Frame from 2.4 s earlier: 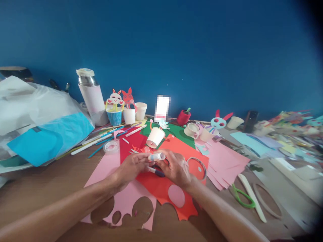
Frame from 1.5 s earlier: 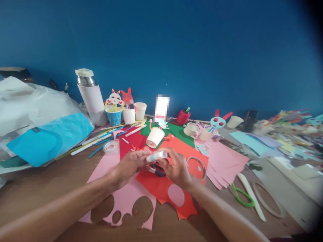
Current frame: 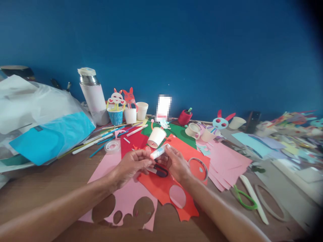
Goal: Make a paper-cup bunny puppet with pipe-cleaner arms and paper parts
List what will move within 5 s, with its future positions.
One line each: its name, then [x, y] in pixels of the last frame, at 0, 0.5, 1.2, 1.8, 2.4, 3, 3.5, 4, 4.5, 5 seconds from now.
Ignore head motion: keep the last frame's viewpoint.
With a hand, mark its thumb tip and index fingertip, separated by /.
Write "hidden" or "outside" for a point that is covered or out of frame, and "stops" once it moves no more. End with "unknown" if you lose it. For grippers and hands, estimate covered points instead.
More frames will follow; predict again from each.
white glue stick: [159, 152] [162, 149] [147, 148] [147, 148] [147, 149] [148, 149] [147, 150] [138, 140] [134, 138] [138, 139]
small pink-red paper circle: [151, 157] [148, 151] hidden hidden hidden hidden hidden hidden hidden hidden
left hand: [154, 162]/[152, 160] [150, 158]/[147, 161] [154, 159]/[152, 161] [152, 157]/[152, 160] [153, 159]/[153, 163] [152, 159]/[152, 162] [150, 155]/[148, 160] [144, 149]/[142, 150] [139, 145]/[137, 146] [140, 148]/[138, 149]
right hand: [167, 146]/[163, 150] [171, 144]/[168, 148] [155, 158]/[151, 161] [157, 155]/[148, 166] [158, 155]/[149, 169] [155, 157]/[149, 172] [150, 163]/[151, 164] [166, 152]/[164, 155] [154, 157]/[145, 152] [153, 154]/[149, 153]

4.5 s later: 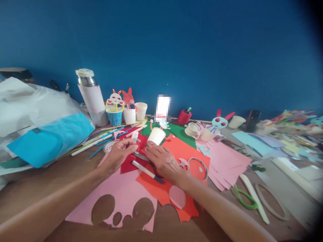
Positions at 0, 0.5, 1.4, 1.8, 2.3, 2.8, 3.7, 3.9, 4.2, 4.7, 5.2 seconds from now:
white glue stick: [134, 138] [137, 141] [149, 156] [149, 157] [149, 158] [167, 152] hidden hidden hidden [173, 149] [173, 149]
left hand: [138, 146]/[137, 147] [140, 148]/[138, 150] [147, 166]/[147, 170] [145, 167]/[146, 170] [145, 168]/[146, 172] [144, 154]/[142, 156] [143, 149]/[143, 150] [143, 149]/[143, 150] [144, 148]/[144, 154] [144, 147]/[144, 152] [147, 152]/[146, 153]
right hand: [154, 158]/[144, 152] [152, 155]/[149, 154] [161, 154]/[161, 152] [158, 158]/[157, 153] [155, 161]/[155, 159] [174, 143]/[172, 143] [152, 149]/[147, 151] [150, 149]/[145, 151] [153, 144]/[150, 145] [164, 132]/[163, 134] [152, 152]/[150, 154]

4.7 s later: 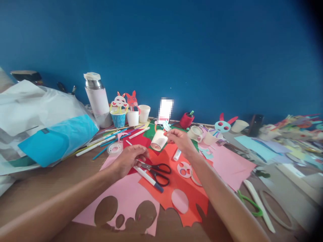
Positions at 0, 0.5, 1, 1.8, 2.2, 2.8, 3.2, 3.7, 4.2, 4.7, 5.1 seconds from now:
paper-cup bunny puppet: [159, 140] [159, 137] [159, 137] [159, 137] [159, 140] [143, 154] [139, 158] [150, 167] [148, 170] stops
small pink-red paper circle: hidden hidden hidden hidden hidden [135, 136] [134, 134] [144, 141] [144, 142] [145, 143] hidden
left hand: [148, 149]/[147, 154] [151, 154]/[149, 155] [144, 146]/[142, 147] [145, 148]/[146, 148] [143, 147]/[143, 148] [139, 138]/[139, 137] [140, 139]/[138, 142] [149, 146]/[150, 145] [148, 148]/[150, 145] [147, 150]/[150, 147] [146, 146]/[149, 149]
right hand: [167, 135]/[166, 137] [156, 154]/[154, 156] [150, 147]/[149, 148] [158, 140]/[157, 143] [167, 135]/[167, 137] [152, 148]/[150, 151] [151, 152]/[149, 154] [148, 140]/[148, 143] [149, 142]/[148, 144] stops

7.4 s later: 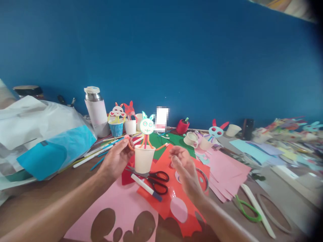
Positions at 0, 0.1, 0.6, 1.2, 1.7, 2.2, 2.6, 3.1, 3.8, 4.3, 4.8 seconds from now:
paper-cup bunny puppet: [144, 159] [144, 159] [151, 165] [148, 168] [146, 169] [145, 168] [146, 169] [152, 162] [157, 152] stops
small pink-red paper circle: [127, 137] [127, 137] [133, 140] [133, 142] hidden hidden hidden hidden hidden hidden hidden
left hand: [130, 140]/[130, 141] [129, 140]/[129, 140] [135, 145]/[136, 144] [134, 146]/[138, 146] [134, 148]/[136, 147] [135, 147]/[138, 151] [135, 148]/[138, 150] [136, 149]/[138, 147] [139, 156]/[139, 156] [140, 157]/[140, 157] [142, 157]/[144, 159]
right hand: [174, 156]/[173, 150] [166, 159]/[165, 152] [149, 172]/[149, 159] [149, 176]/[151, 165] [149, 177]/[152, 168] [150, 177]/[151, 165] [150, 177]/[152, 166] [156, 166]/[158, 156] [158, 160]/[164, 149] [161, 163]/[166, 151] [166, 177]/[164, 174]

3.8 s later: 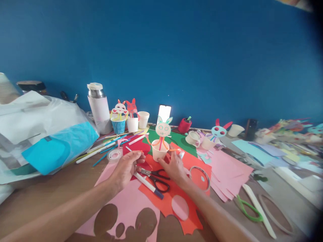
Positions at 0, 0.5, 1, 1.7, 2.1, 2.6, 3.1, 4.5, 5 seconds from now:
small pink-red paper circle: hidden hidden hidden [153, 166] [153, 166] [154, 166] [154, 165] hidden [141, 148]
left hand: [141, 154]/[142, 154] [142, 155]/[143, 155] [145, 155]/[147, 157] [152, 165]/[153, 172] [153, 169]/[157, 168] [154, 169]/[159, 172] [152, 166]/[154, 171] [147, 157]/[150, 159] [142, 150]/[143, 148]
right hand: [160, 158]/[166, 148] [163, 161]/[168, 149] [168, 176]/[166, 172] [158, 164]/[155, 168] [160, 172]/[157, 169] [160, 171]/[156, 170] [160, 167]/[157, 171] [160, 161]/[155, 161] [161, 157]/[158, 161]

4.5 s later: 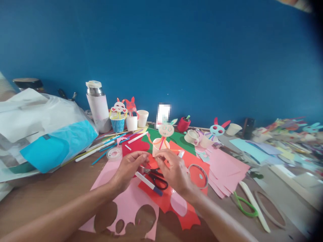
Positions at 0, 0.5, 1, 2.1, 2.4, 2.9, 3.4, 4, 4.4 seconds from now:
paper-cup bunny puppet: [160, 147] [158, 151] [152, 162] [144, 159] [143, 159] stops
left hand: [146, 155]/[150, 157] [141, 148]/[142, 147] [143, 148]/[144, 147] [138, 142]/[139, 144] [139, 141]/[140, 143] [140, 143]/[142, 142] [140, 143]/[143, 142] [139, 141]/[140, 143] [138, 141]/[139, 143]
right hand: [159, 158]/[155, 159] [160, 155]/[158, 159] [159, 162]/[156, 167] [144, 139]/[143, 142] [141, 137]/[141, 141] [143, 139]/[142, 141] [143, 139]/[143, 142] [142, 140]/[141, 140] [141, 139]/[139, 137]

